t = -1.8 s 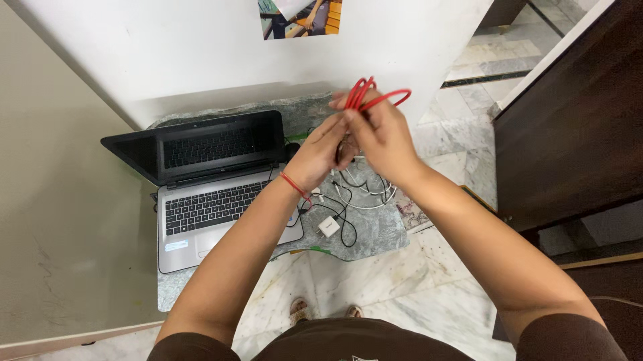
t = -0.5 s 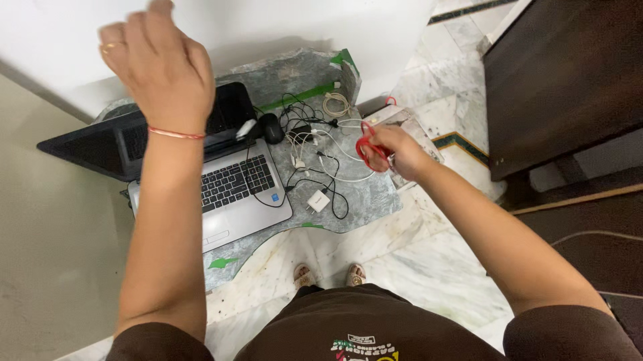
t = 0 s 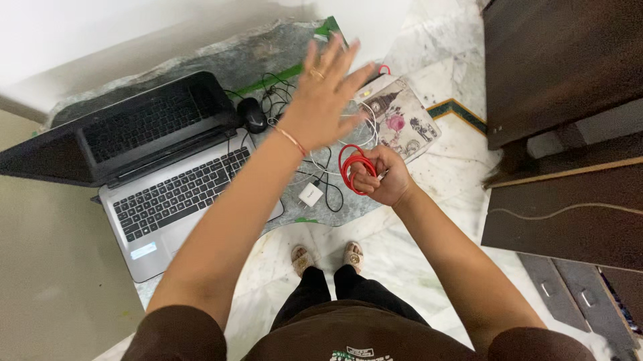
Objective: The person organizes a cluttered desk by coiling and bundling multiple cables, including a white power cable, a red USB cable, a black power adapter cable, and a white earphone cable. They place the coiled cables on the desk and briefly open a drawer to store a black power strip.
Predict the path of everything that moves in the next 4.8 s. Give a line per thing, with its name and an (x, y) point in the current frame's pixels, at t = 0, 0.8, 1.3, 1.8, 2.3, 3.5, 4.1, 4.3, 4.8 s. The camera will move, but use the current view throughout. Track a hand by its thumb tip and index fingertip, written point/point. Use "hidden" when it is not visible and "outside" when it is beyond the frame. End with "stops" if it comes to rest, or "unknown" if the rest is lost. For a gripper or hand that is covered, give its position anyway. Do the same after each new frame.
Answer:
red USB cable: (357, 168) (333, 193) (319, 188) (330, 179) (337, 184) (329, 179) (332, 173) (336, 172) (351, 187)
left hand: (361, 123)/(364, 73) (324, 193)/(326, 185) (319, 189)/(321, 186) (321, 186)/(323, 180) (332, 187)/(328, 177) (320, 175)/(325, 178) (329, 176)/(326, 168) (331, 178)/(328, 169) (341, 183)/(341, 181)
right hand: (367, 150)/(367, 170) (352, 175)/(344, 180) (328, 208)/(327, 188) (350, 184)/(342, 165) (343, 187)/(341, 178) (365, 163)/(366, 157) (335, 175)/(346, 167) (340, 174)/(359, 161) (350, 180)/(360, 182)

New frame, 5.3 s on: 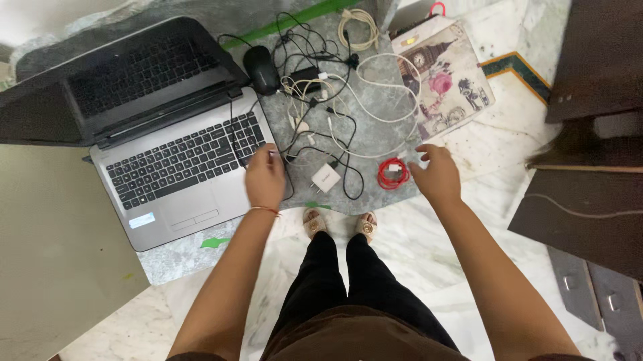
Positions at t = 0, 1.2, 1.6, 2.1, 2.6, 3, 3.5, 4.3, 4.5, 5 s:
thin black cable: (327, 145) (266, 134) (214, 177) (249, 109) (283, 78) outside (311, 140) (332, 121) stops
left hand: (278, 155)/(275, 147) (181, 180)/(177, 174) (129, 188)/(121, 192) (155, 189)/(144, 188) (217, 153)/(211, 144) (185, 140)/(162, 120) (221, 183)/(224, 176) (280, 148)/(290, 141) (283, 148)/(291, 144) (331, 176)/(318, 156)
right hand: (408, 166)/(417, 152) (333, 101)/(324, 84) (281, 153)/(262, 139) (298, 85)/(299, 80) (322, 39)/(312, 36) outside/(276, 9) (340, 155)/(319, 145) (305, 90)/(299, 75) (316, 100)/(307, 74) (316, 70)/(310, 61)

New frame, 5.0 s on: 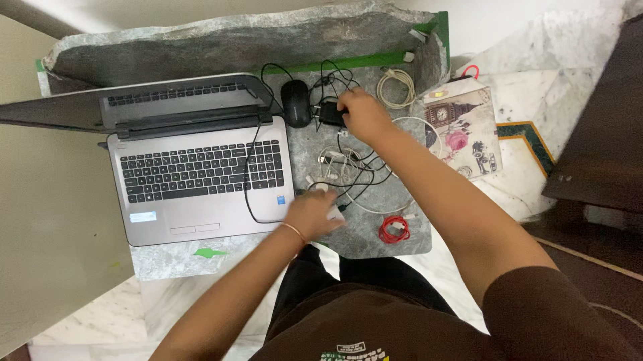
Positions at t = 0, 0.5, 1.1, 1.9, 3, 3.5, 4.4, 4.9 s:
white charger: (335, 215) (343, 224) (229, 274) (338, 197) (381, 68) (376, 53) stops
black charger with white cable: (331, 113) (333, 114) (333, 114) (333, 114) (333, 114) (334, 108) (355, 104) (536, 19)
thin black cable: (362, 180) (365, 181) (334, 201) (367, 163) (356, 170) stops
left hand: (340, 222)/(331, 199) (340, 234)/(333, 212) (227, 240)/(260, 193) (336, 199)/(342, 174) (364, 168)/(374, 159) (333, 134)/(341, 108) (348, 122)/(340, 96) (347, 143)/(352, 151)
right hand: (346, 118)/(343, 110) (360, 228)/(340, 205) (347, 203)/(336, 198) (346, 201)/(341, 193) (385, 87)/(388, 94) (388, 91)/(406, 89) (348, 129)/(352, 93) (516, 32)/(501, 5)

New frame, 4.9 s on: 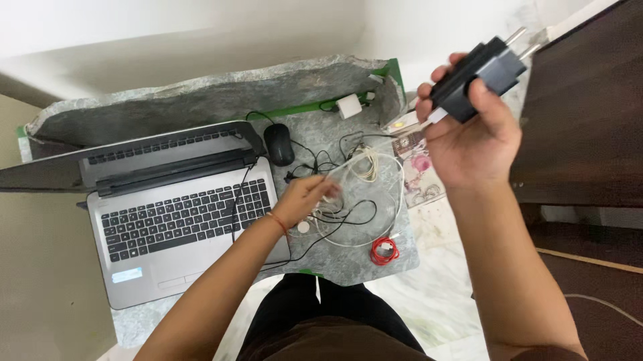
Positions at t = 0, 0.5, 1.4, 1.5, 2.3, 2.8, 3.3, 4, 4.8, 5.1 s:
black charger with white cable: (477, 79) (603, 46) outside outside (409, 114) (453, 70) (484, 87) (537, 55) (556, 48) (507, 28)
left hand: (334, 183)/(340, 189) (314, 204)/(301, 208) (349, 159)/(363, 153) (330, 146)/(356, 138) (279, 164)/(324, 128) (405, 143)/(376, 52) (415, 132)/(401, 130) (494, 107)/(475, 97) (612, 16)/(507, 28) outside/(464, 39)
right hand: (465, 89)/(449, 69) (605, 56)/(600, 26) outside outside (402, 137)/(401, 96) (446, 107)/(507, 31) (506, 103)/(518, 57) (541, 85)/(572, 30) (530, 75)/(538, 30) (587, 47)/outside

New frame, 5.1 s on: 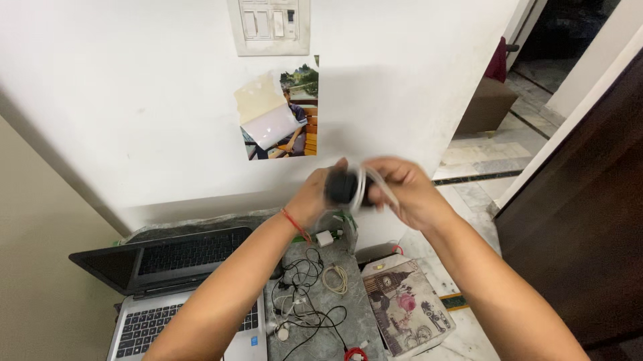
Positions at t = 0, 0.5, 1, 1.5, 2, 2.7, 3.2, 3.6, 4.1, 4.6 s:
black charger with white cable: (348, 188) (347, 198) (356, 158) (362, 186) (339, 229) (311, 202) (292, 226) (315, 239) (331, 253) (336, 242)
left hand: (343, 167)/(343, 196) (348, 179)/(329, 193) (345, 179)/(341, 205) (349, 181)/(323, 190) (342, 180)/(338, 207) (293, 209)/(287, 204) (293, 221)/(299, 213) (313, 245)/(314, 244) (331, 254)/(324, 249) (333, 245)/(322, 245)
right hand: (370, 189)/(362, 170) (355, 206)/(348, 187) (375, 169)/(375, 154) (360, 194)/(364, 176) (363, 226)/(358, 203) (325, 212)/(328, 194) (305, 225)/(305, 210) (319, 253)/(328, 238) (336, 259)/(337, 262) (339, 245)/(345, 253)

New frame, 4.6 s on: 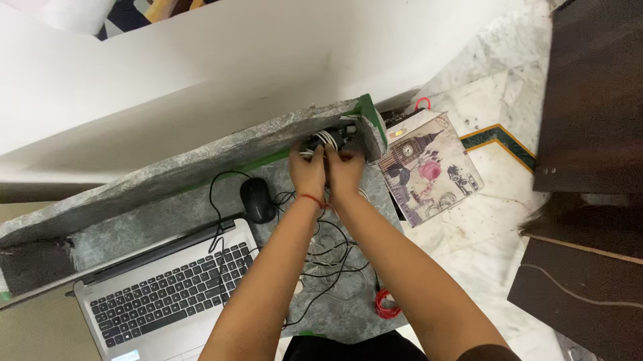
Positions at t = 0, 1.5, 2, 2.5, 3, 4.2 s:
coiled beige cable: hidden (343, 205) (371, 221) (375, 285) (392, 315) (375, 337)
white earphones: (316, 271) (316, 271) (316, 271) (316, 271) (316, 271) (278, 279)
left hand: (321, 147)/(303, 142) (302, 221)/(299, 210) (298, 261)/(293, 249) (330, 322)/(346, 310) (350, 329)/(357, 320) (254, 317)/(252, 310)
right hand: (330, 145)/(338, 150) (355, 210)/(364, 197) (370, 218)/(377, 211) (383, 308)/(380, 295) (390, 333)/(386, 323) (271, 313)/(276, 304)

